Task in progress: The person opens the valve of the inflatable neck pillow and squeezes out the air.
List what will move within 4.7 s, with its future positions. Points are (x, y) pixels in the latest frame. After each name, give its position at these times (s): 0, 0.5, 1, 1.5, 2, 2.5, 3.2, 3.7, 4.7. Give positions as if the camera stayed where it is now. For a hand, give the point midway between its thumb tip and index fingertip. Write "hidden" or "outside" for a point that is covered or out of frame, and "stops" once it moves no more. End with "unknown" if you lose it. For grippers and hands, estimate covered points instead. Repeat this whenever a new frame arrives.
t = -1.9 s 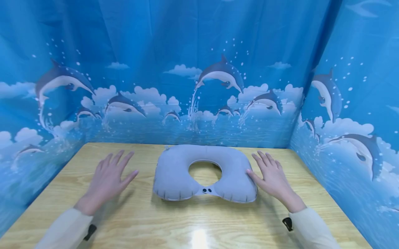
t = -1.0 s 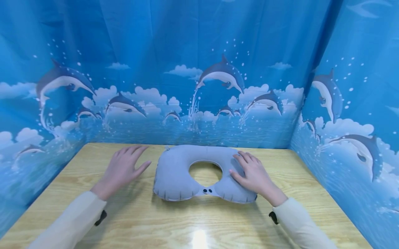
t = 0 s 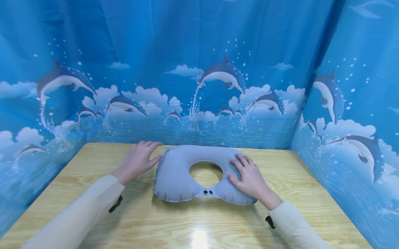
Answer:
left hand: (163, 150) (167, 150) (169, 148) (169, 148) (168, 149) (168, 150) (166, 150) (165, 150) (167, 159)

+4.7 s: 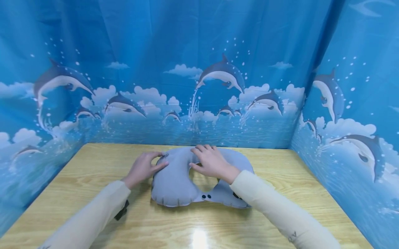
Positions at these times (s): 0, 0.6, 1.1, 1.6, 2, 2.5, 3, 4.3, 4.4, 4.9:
left hand: (166, 159) (166, 161) (166, 162) (166, 162) (166, 164) (166, 165) (166, 166) (167, 170) stops
right hand: (189, 158) (177, 154) (174, 158) (174, 160) (174, 162) unknown

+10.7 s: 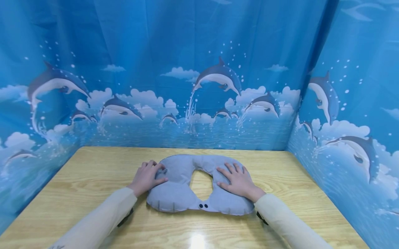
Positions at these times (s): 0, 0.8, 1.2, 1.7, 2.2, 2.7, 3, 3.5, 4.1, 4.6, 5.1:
right hand: (217, 176) (217, 177) (216, 177) (216, 178) (216, 179) (216, 179) (215, 179) (215, 182) (214, 190) stops

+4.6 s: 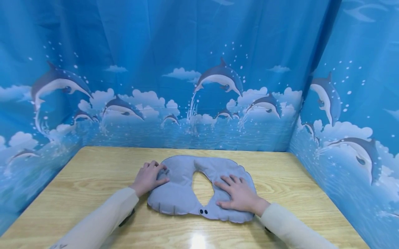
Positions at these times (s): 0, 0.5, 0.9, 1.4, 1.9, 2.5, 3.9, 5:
right hand: (214, 192) (214, 192) (215, 198) (214, 202) (216, 198) (223, 191) (179, 202) (168, 213)

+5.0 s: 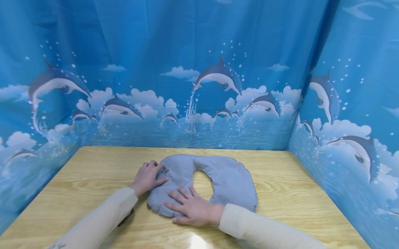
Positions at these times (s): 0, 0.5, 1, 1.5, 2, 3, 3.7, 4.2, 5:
right hand: (168, 212) (168, 214) (171, 212) (196, 201) (217, 202) (218, 200) (217, 198) (218, 194) (215, 193)

